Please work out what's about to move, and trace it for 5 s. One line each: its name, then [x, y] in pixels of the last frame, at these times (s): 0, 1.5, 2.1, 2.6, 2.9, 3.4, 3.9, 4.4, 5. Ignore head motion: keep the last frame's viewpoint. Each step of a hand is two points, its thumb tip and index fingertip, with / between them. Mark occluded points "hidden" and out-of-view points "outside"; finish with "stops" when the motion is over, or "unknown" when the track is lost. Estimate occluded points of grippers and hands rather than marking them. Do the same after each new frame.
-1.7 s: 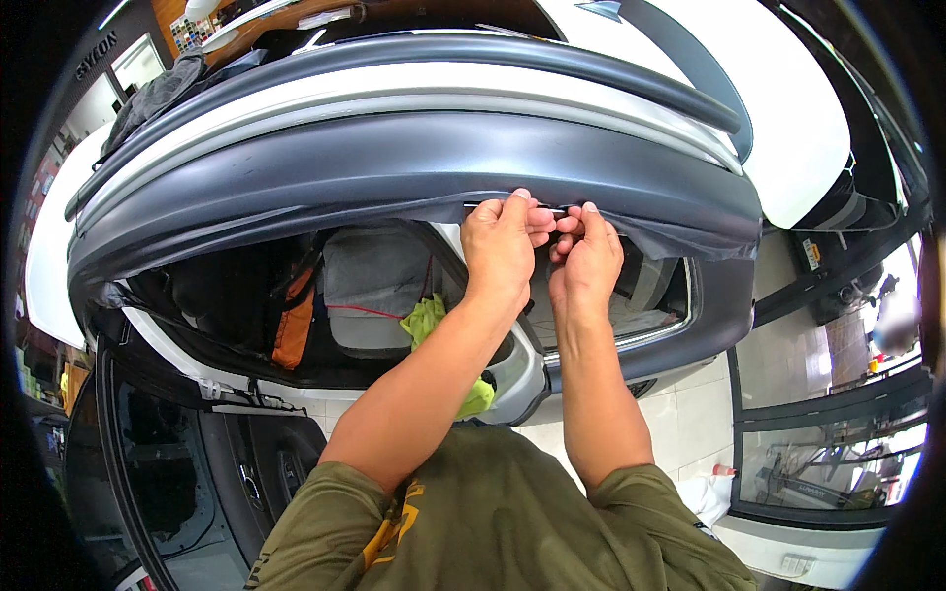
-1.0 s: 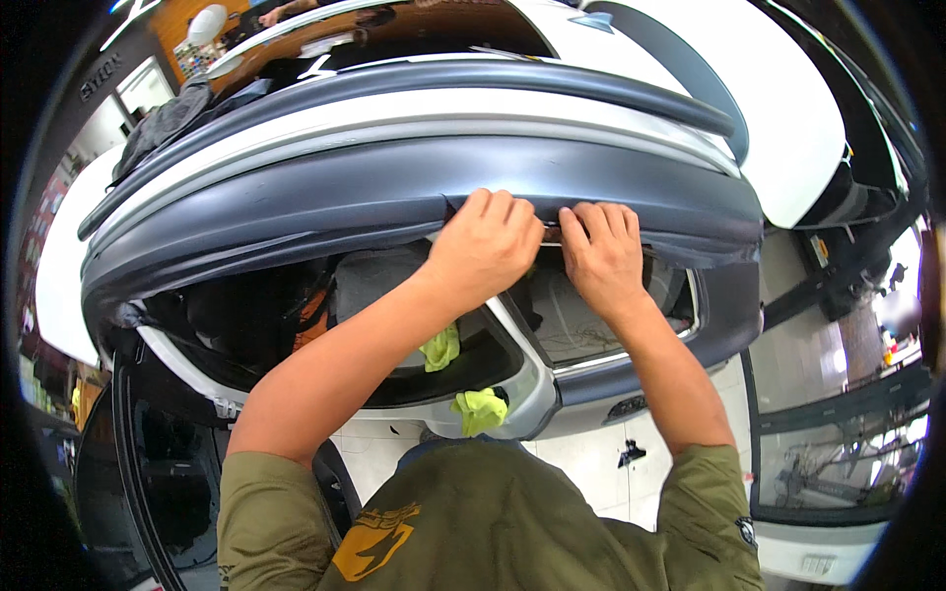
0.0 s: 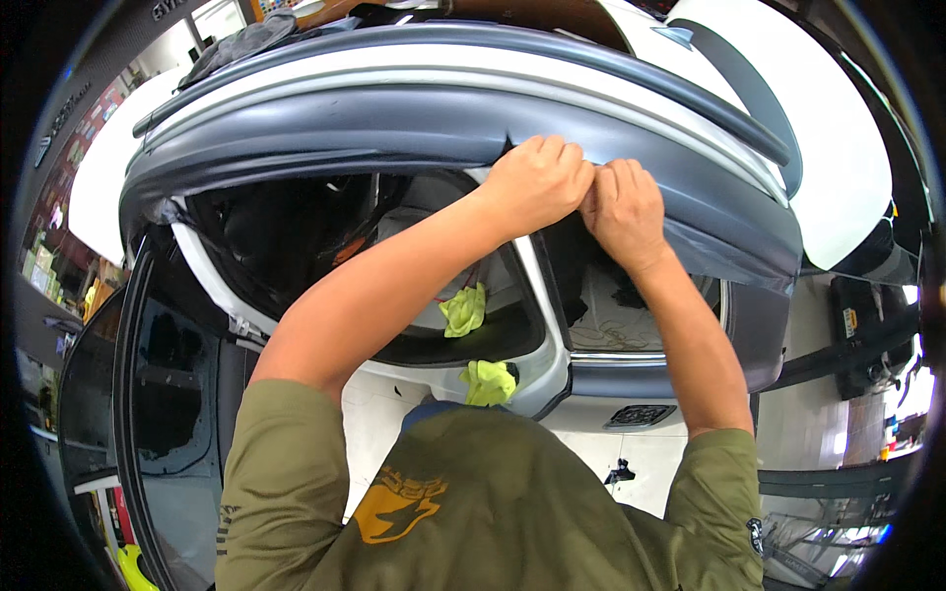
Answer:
grey vinyl wrap film: [517, 133] [563, 151] [565, 144] [566, 148] [553, 141] [536, 140] [534, 146] [533, 142] [585, 148]
left hand: [570, 182]/[565, 179] [556, 174]/[560, 185] [548, 194]/[552, 178] [537, 185]/[559, 167] [520, 184]/[545, 157] [513, 180]/[538, 141] [490, 203]/[509, 143] [480, 188]/[506, 130] [554, 186]/[601, 152]
right hand: [590, 187]/[599, 183] [591, 180]/[589, 192] [588, 215]/[561, 183] [574, 227]/[549, 179] [587, 220]/[541, 168] [570, 226]/[526, 175] [583, 227]/[539, 172] [569, 227]/[544, 163] [616, 240]/[570, 179]

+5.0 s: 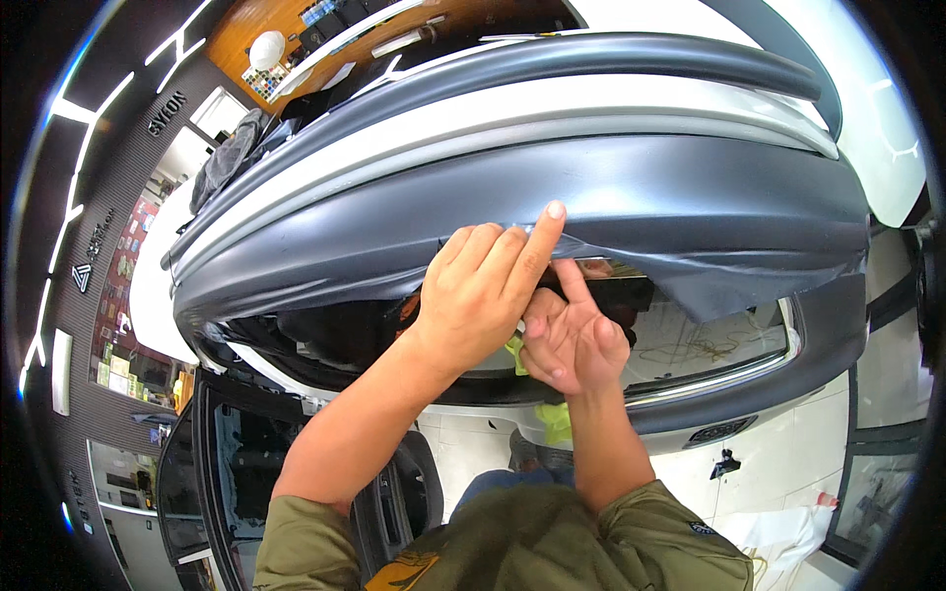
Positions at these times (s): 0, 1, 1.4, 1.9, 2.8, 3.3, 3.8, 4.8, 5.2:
grey vinyl wrap film: [540, 199] [557, 201] [552, 206] [526, 215] [515, 214] [513, 211] [521, 219] [557, 211] [540, 213]
left hand: [517, 261]/[553, 206] [506, 269]/[545, 220] [503, 275]/[539, 232] [497, 258]/[513, 256] [520, 242]/[522, 245] [527, 251]/[526, 262] [515, 260]/[519, 260] [502, 260]/[508, 258] [502, 254]/[513, 254]
right hand: [606, 316]/[544, 236] [604, 320]/[558, 229] [604, 301]/[570, 237] [592, 248]/[600, 275] [593, 247]/[600, 264] [596, 250]/[599, 267] [619, 316]/[598, 283] [604, 248]/[602, 272] [604, 248]/[602, 277]

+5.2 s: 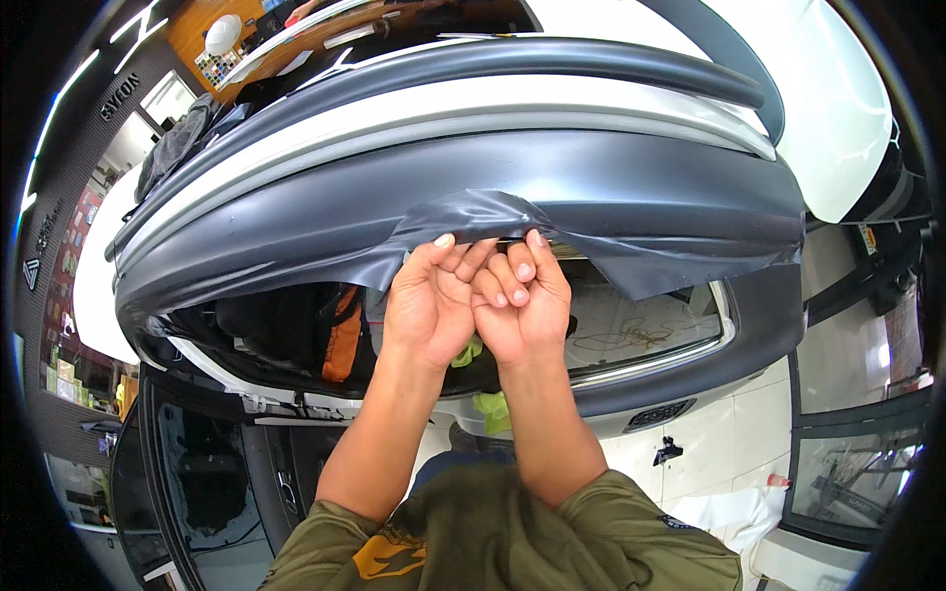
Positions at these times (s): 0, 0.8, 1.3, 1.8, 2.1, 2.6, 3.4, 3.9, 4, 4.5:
grey vinyl wrap film: [480, 199] [470, 198] [468, 197] [442, 204] [454, 210] [450, 207] [443, 208] [440, 204] [439, 203] [422, 213]
red squeegee with blue felt edge: hidden hidden hidden hidden hidden outside [503, 163] [481, 133] [540, 170] [441, 200]
left hand: [444, 238]/[454, 238] [460, 238]/[465, 239] [470, 224]/[475, 233] [487, 238]/[487, 224] [503, 240]/[502, 224] [482, 241]/[483, 229] [487, 239]/[488, 229] stops
right hand: [539, 234]/[537, 259] [545, 243]/[536, 264] [545, 225]/[542, 251] [525, 230]/[516, 231] [325, 78]/[341, 64] outside [510, 167]/[530, 152] [486, 163]/[506, 146] [531, 168]/[551, 153] [464, 198]/[479, 182]

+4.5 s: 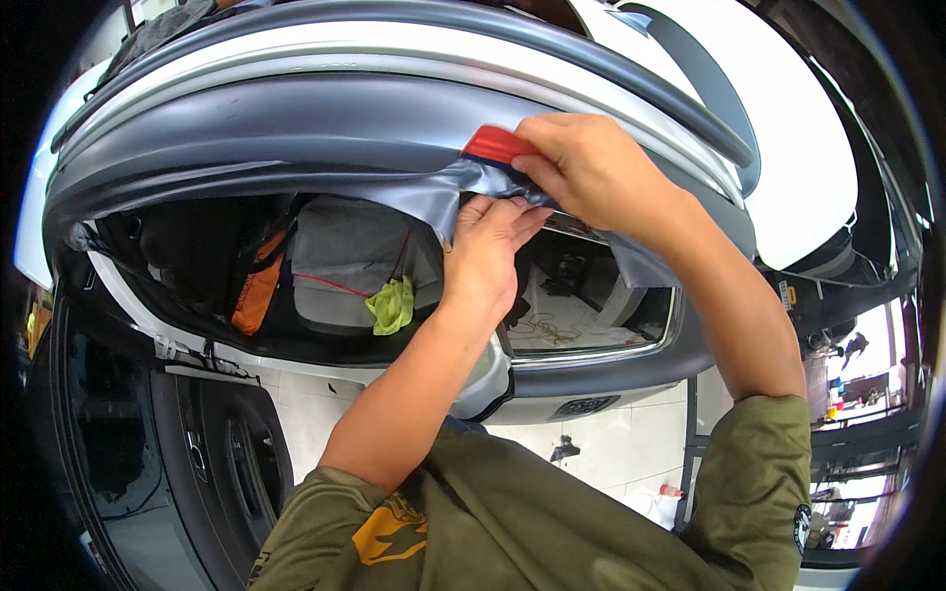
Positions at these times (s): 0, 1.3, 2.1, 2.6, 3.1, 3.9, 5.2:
grey vinyl wrap film: [451, 160] [464, 156] [462, 166] [637, 259] [465, 172] [461, 161] [473, 166]
red squeegee with blue felt edge: [506, 151] [575, 167] [574, 166] [632, 177] [619, 179] [603, 128] [491, 520]
left hand: [517, 197]/[519, 193] [510, 185]/[516, 203] [519, 187]/[516, 195] [498, 242]/[504, 233] [510, 247]/[506, 223] [401, 167]/[415, 178] [485, 255]/[492, 247]
right hand: [531, 156]/[549, 147] [581, 178]/[595, 169] [582, 199]/[591, 182] [614, 179]/[623, 163] [601, 197]/[610, 176] [559, 158]/[583, 133] [534, 473]/[518, 456]

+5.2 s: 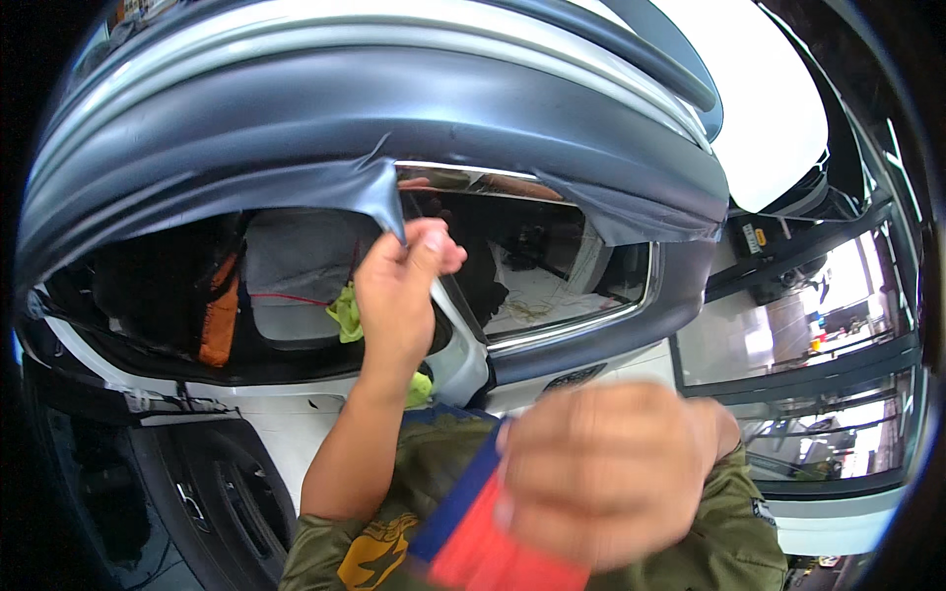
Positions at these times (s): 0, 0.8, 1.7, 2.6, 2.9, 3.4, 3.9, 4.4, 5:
grey vinyl wrap film: [414, 136] [532, 165] [540, 172] [513, 151] [518, 144] [532, 157] [526, 162] [592, 138] [553, 165]
red squeegee with blue felt edge: [503, 539] [504, 471] stops
left hand: [440, 235]/[449, 225] [578, 202]/[575, 223] [561, 214]/[549, 243] [565, 222]/[580, 192] [568, 217]/[583, 197] [562, 225]/[580, 207] [529, 205]/[545, 192] [566, 219]/[548, 194] [530, 205]/[525, 200]
right hand: [546, 495]/[523, 481] [599, 226]/[585, 220] [637, 251]/[593, 221] [613, 261]/[569, 200] [612, 248]/[572, 234] [615, 252]/[570, 229] [519, 225]/[495, 267] [537, 180]/[499, 207] [516, 188]/[489, 234]

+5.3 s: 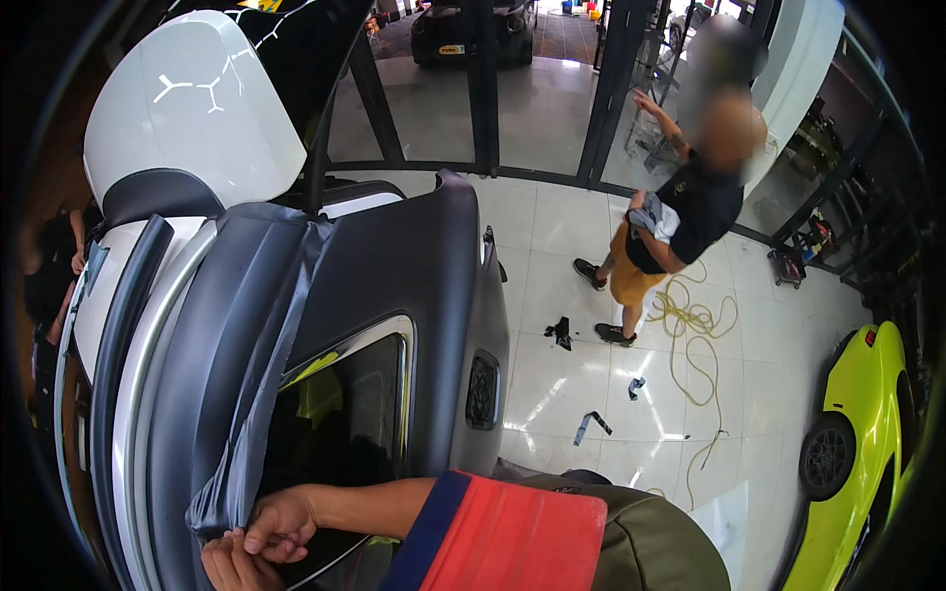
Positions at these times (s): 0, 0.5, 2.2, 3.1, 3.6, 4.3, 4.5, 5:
grey vinyl wrap film: [236, 406] [231, 428] [236, 428] [232, 434] [220, 473] [237, 468] [223, 419] [230, 437]
red squeegee with blue felt edge: [506, 536] [506, 536] [506, 536] [301, 479] [82, 435] stops
left hand: [241, 537]/[240, 537] [244, 544]/[250, 532] [235, 514]/[269, 519] [244, 514]/[285, 525] [251, 507]/[291, 513] [237, 513]/[270, 516] [245, 515]/[274, 518] [235, 520]/[266, 522]
right hand: [237, 533]/[277, 545] [247, 518]/[264, 533] [281, 489]/[287, 502] [281, 451]/[236, 432] [109, 410]/[95, 410] [103, 465]/[88, 429] [222, 544]/[233, 538] [255, 489]/[266, 503]

